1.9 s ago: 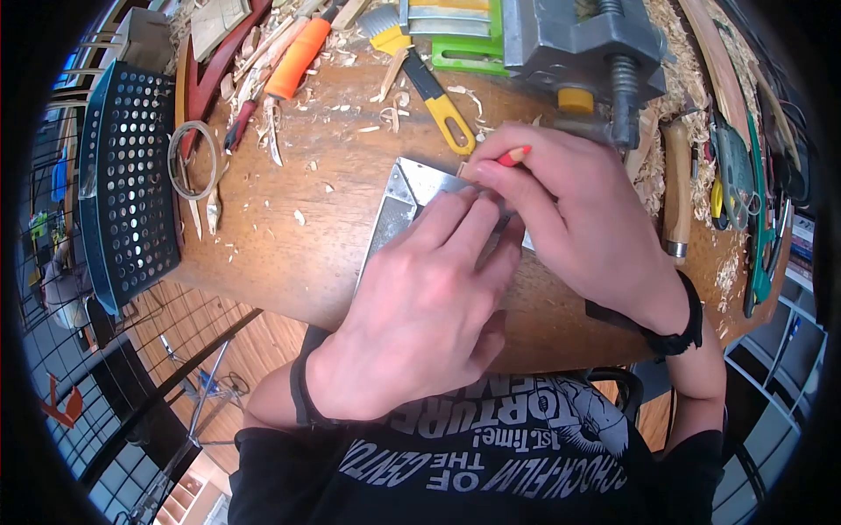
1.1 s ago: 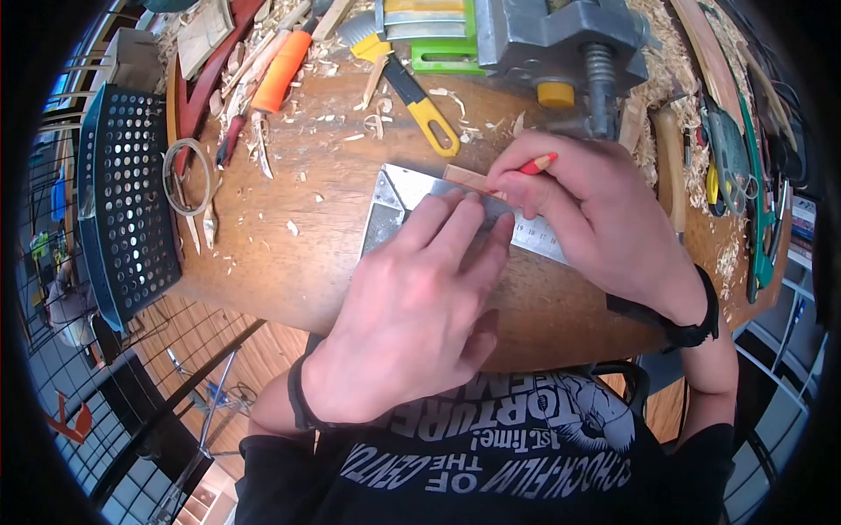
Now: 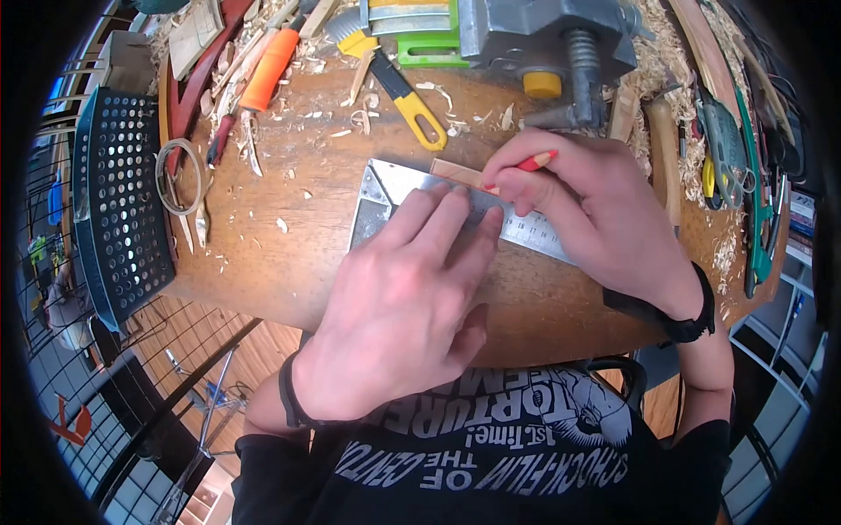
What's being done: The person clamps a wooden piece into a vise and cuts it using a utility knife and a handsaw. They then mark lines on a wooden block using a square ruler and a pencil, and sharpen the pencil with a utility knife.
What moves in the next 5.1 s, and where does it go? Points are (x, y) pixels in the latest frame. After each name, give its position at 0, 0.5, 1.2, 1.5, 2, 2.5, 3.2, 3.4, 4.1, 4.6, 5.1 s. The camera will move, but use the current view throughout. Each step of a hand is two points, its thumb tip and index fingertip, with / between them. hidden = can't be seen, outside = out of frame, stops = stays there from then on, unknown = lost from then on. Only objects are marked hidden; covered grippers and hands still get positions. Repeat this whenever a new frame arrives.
metal try square ruler: (477, 210) (408, 183) (408, 184) (407, 184) (408, 184) (408, 184) (476, 217) (476, 223) (352, 206) (308, 190) (308, 190)
red pencil: (523, 167) (472, 163) (475, 154) (469, 159) (474, 167) (497, 173) (619, 251) (615, 257) (621, 219) (583, 191) (693, 255)
wooden block with marked lines: (470, 177) (470, 177) (470, 177) (470, 177) (470, 177) (470, 177) (470, 177) (470, 177) (470, 177) (501, 210) (550, 296)
left hand: (466, 313)/(497, 217) (468, 312)/(487, 241) (468, 312)/(486, 245) (466, 313)/(484, 246) (465, 312)/(486, 245) (464, 313)/(491, 232) (405, 281)/(455, 220) (381, 253)/(355, 169) (218, 208)/(205, 167) (332, 190)/(311, 124) (504, 140)/(531, 258)
right hand: (515, 181)/(504, 182) (460, 178)/(450, 172) (456, 173)/(442, 170) (459, 168)/(448, 170) (468, 176)/(450, 172) (487, 192)/(450, 175) (581, 278)/(597, 225) (579, 284)/(598, 240) (553, 261)/(588, 194) (545, 233)/(549, 185) (609, 322)/(657, 272)

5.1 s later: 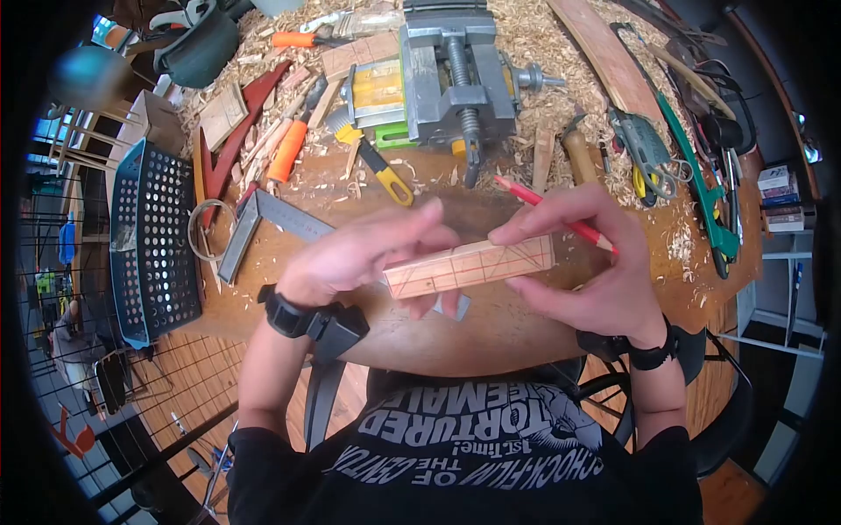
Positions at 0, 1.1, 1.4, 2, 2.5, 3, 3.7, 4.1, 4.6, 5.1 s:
red pencil: (557, 214) (582, 142) (576, 149) (565, 150) (566, 152) (560, 157) (553, 157) (557, 160) (563, 163) (566, 154)
wooden block with marked lines: (470, 266) (478, 234) (477, 233) (458, 228) (456, 222) (456, 225) (448, 227) (456, 232) (466, 233) (468, 231)
left hand: (427, 182)/(469, 259) (445, 227)/(497, 247) (448, 224)/(497, 251) (426, 185)/(490, 248) (424, 189)/(481, 248) (424, 199)/(472, 252) (427, 202)/(469, 254) (437, 217)/(480, 250) (425, 221)/(467, 222) (431, 223)/(467, 217)
right hand: (518, 278)/(524, 227) (539, 197)/(566, 140) (530, 196)/(555, 146) (523, 200)/(549, 152) (516, 216)/(547, 162) (516, 220)/(541, 171) (514, 220)/(534, 163) (519, 224)/(541, 161) (520, 220)/(548, 166) (520, 213)/(554, 162)

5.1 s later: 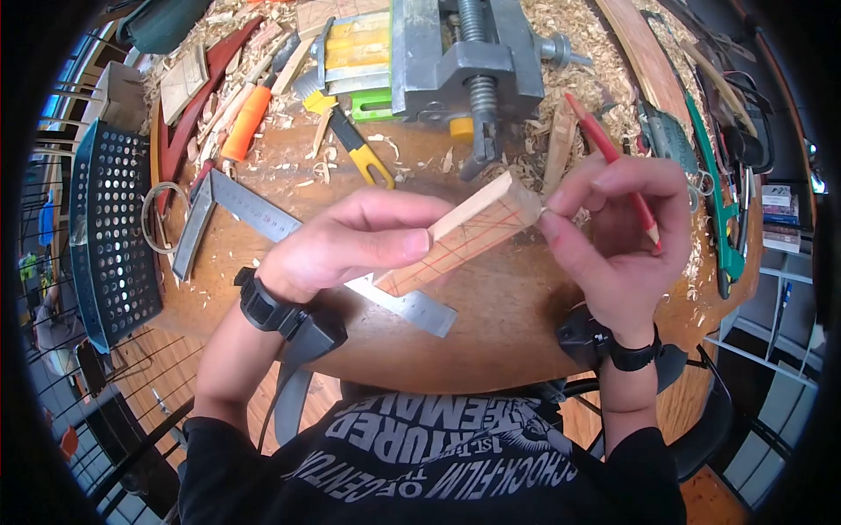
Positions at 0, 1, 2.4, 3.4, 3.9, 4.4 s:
red pencil: (618, 164) (590, 192) (592, 194) (536, 243) (526, 249) (515, 255)
wooden block with marked lines: (463, 238) (416, 223) (462, 198) (428, 202) (429, 209) (433, 217)
left hand: (416, 236)/(463, 218) (391, 259)/(407, 169) (363, 154)/(432, 170) (390, 223)/(436, 147) (388, 227)/(433, 161) (394, 251)/(435, 185)
right hand: (540, 232)/(600, 174) (584, 192)/(541, 209) (546, 208)/(553, 200) (489, 296)/(493, 263) (478, 308)/(485, 273) (464, 305)/(477, 274)

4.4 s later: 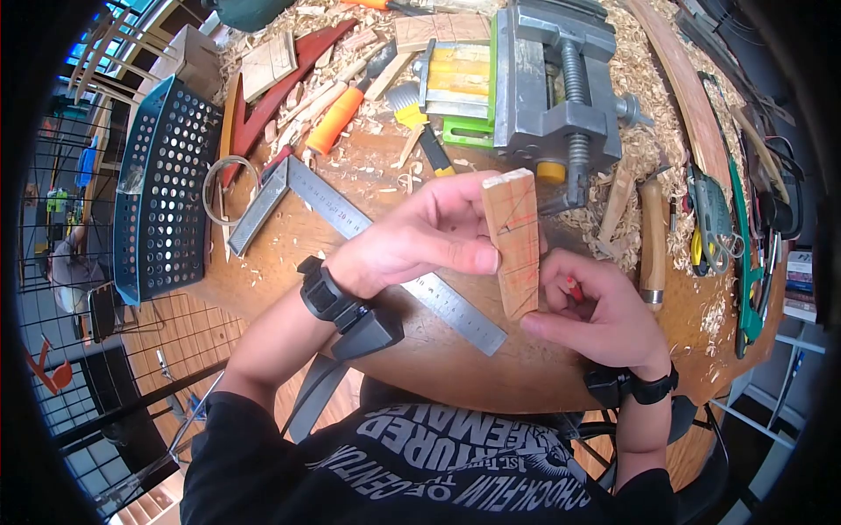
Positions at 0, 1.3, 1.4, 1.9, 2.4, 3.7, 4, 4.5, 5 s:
red pencil: (574, 289) (576, 276) (577, 276) (610, 261) (627, 240) (628, 259) (626, 261) (638, 240) (636, 253)
wooden block with marked lines: (516, 244) (514, 308) (517, 303) (529, 249) (533, 240) (516, 270) (518, 260) (521, 247) (523, 246)
left hand: (495, 266)/(523, 217) (486, 342)/(521, 295) (487, 336)/(523, 288) (513, 285)/(541, 228) (515, 238)/(535, 208) (500, 308)/(550, 241) (502, 290)/(545, 224) (511, 281)/(517, 220) (512, 275)/(517, 215)
right hand: (525, 326)/(538, 301) (532, 293)/(539, 287) (531, 290)/(539, 287) (589, 257)/(569, 261) (599, 239)/(592, 244) (673, 193)/(615, 213) (641, 208)/(601, 264) (639, 200)/(622, 219) (636, 199)/(624, 241)

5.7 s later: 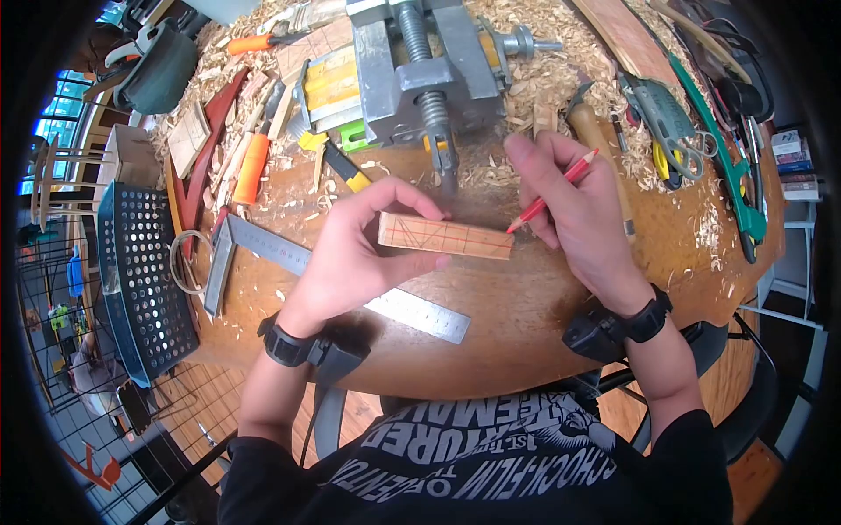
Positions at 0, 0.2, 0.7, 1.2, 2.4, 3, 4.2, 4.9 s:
metal try square ruler: (300, 261) (300, 261) (300, 261) (300, 261) (365, 294) (292, 274) (332, 285) (330, 260)
red pencil: (553, 192) (548, 191) (542, 192) (524, 196) (526, 189) (500, 193) (482, 218) (466, 239)
wooden block with marked lines: (445, 238) (444, 237) (441, 236) (438, 242) (430, 252) (434, 247) (416, 276) (400, 288)
left hand: (439, 263)/(435, 223) (437, 264)/(435, 222) (428, 255)/(425, 218) (428, 261)/(420, 234) (357, 311)/(363, 263) (357, 333)/(376, 302) (226, 256)/(210, 230) (223, 225)/(219, 176)
right hand: (510, 142)/(543, 199) (507, 140)/(530, 201) (482, 185)/(526, 199) (482, 181)/(519, 192) (480, 224)/(484, 198) (480, 235)/(471, 198) (469, 262)/(455, 234) (448, 279)/(437, 249)

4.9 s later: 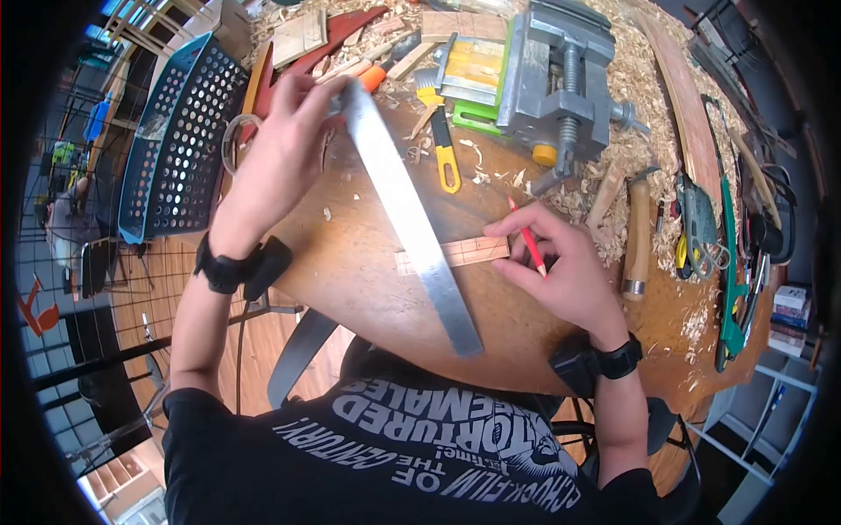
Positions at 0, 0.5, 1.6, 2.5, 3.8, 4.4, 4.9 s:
metal try square ruler: (399, 203) (440, 214) (440, 223) (440, 227) stops
red pencil: (528, 238) (520, 240) (512, 246) (508, 250) (506, 251) (538, 239) (519, 246)
wooden block with marked lines: (455, 253) (441, 261) (428, 264) stops
left hand: (321, 122)/(349, 78) (385, 125)/(413, 92) (441, 154)/(417, 107) (449, 157)/(420, 107) (442, 150)/(414, 106) stops
right hand: (498, 264)/(502, 235) (491, 266)/(490, 238) (478, 275)/(478, 243) (473, 278)/(477, 246) (476, 277)/(472, 248) (521, 230)/(499, 229) (504, 228)/(510, 235)

